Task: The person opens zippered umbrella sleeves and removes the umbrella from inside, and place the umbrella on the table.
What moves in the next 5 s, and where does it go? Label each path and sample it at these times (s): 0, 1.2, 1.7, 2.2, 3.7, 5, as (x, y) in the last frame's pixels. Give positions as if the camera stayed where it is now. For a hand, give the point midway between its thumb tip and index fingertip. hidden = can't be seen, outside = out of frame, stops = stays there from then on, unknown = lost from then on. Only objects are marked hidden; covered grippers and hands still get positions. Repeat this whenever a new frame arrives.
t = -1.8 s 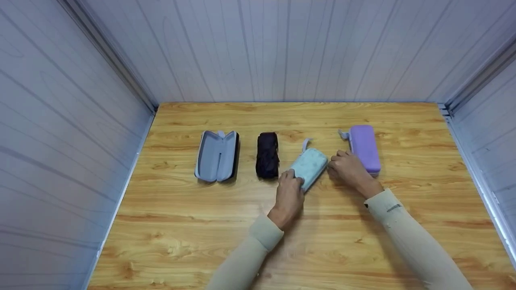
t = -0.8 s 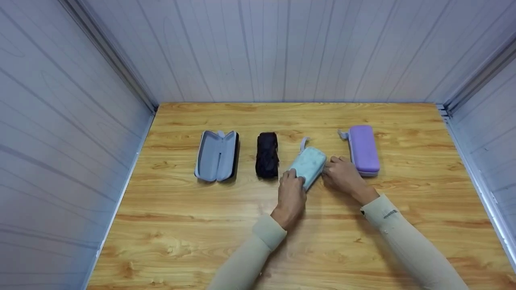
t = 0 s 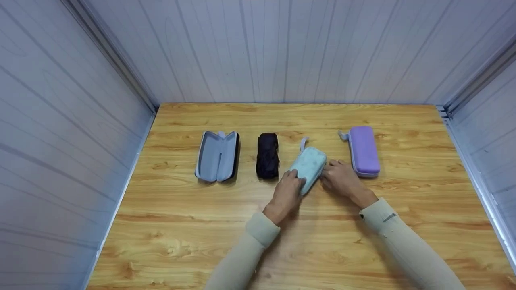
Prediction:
right hand: (319, 174) (318, 177) (318, 179) (319, 181) (321, 187) (326, 187)

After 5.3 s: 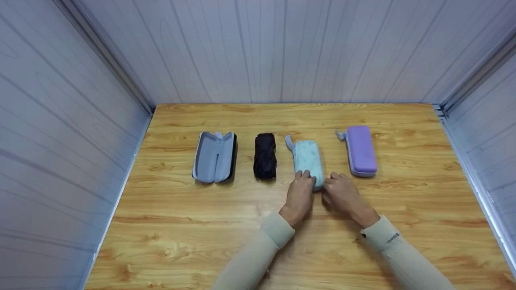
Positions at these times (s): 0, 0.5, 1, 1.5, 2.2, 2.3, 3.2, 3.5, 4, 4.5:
right hand: (322, 188) (321, 191) (315, 190) (327, 192) (322, 192) (320, 191) (334, 194) (341, 195) (337, 196) (333, 197)

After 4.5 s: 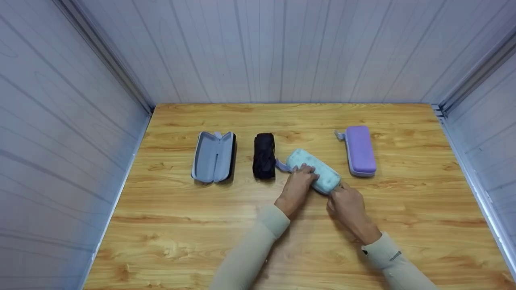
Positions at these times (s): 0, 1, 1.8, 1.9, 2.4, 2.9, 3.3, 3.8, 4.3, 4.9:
right hand: (333, 197) (342, 196) (341, 192) (340, 192) (333, 192) (334, 192) (329, 191) (323, 189) (318, 188) (311, 187)

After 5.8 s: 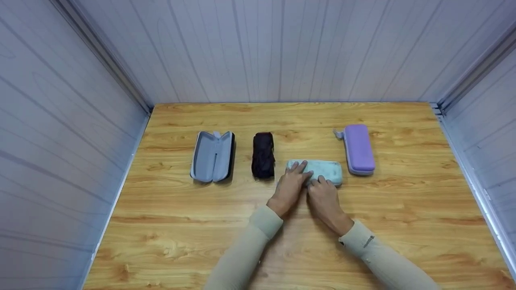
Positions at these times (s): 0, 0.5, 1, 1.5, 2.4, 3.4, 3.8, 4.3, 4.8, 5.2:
right hand: (308, 184) (304, 183) (305, 183) (315, 173) (320, 174) (317, 180) (317, 183) (315, 187) (312, 187) (309, 188)

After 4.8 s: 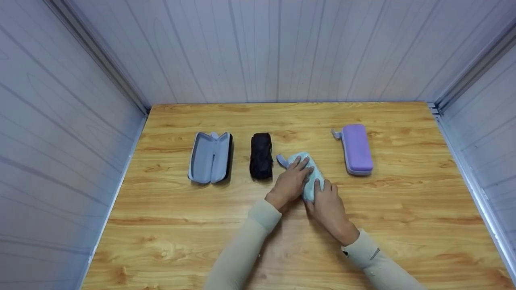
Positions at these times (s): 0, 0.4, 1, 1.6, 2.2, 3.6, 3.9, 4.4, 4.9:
left hand: (308, 171) (308, 171) (307, 173) (307, 174) (307, 177) (319, 188) (317, 186) (308, 179) (288, 177)
right hand: (310, 188) (307, 188) (303, 189) (304, 190) (308, 193) (322, 187) (323, 187) (326, 186) (330, 184)

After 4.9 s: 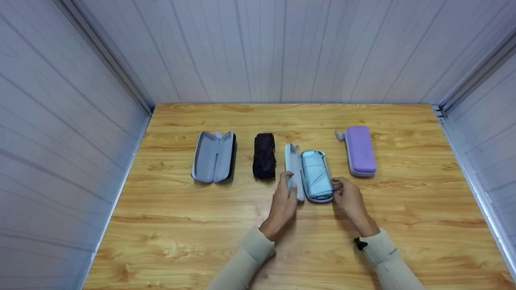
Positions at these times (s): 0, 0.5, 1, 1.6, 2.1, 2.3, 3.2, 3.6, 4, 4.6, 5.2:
mint green zippered umbrella case: (307, 175) (304, 175) (304, 175) (305, 175) (304, 175) (304, 174) (301, 168) (298, 164) (298, 162) stops
light blue folded umbrella: (317, 175) (317, 175) (316, 174) (315, 173) (316, 172) (317, 170) (335, 155) (334, 157) (331, 160) stops
left hand: (291, 177) (285, 179) (286, 180) (288, 181) (287, 180) (286, 180) (283, 171) (281, 167) (282, 163) stops
right hand: (333, 185) (313, 181) (312, 180) (312, 177) (315, 176) (319, 174) (338, 159) (336, 159) (331, 162) (327, 163) (326, 164)

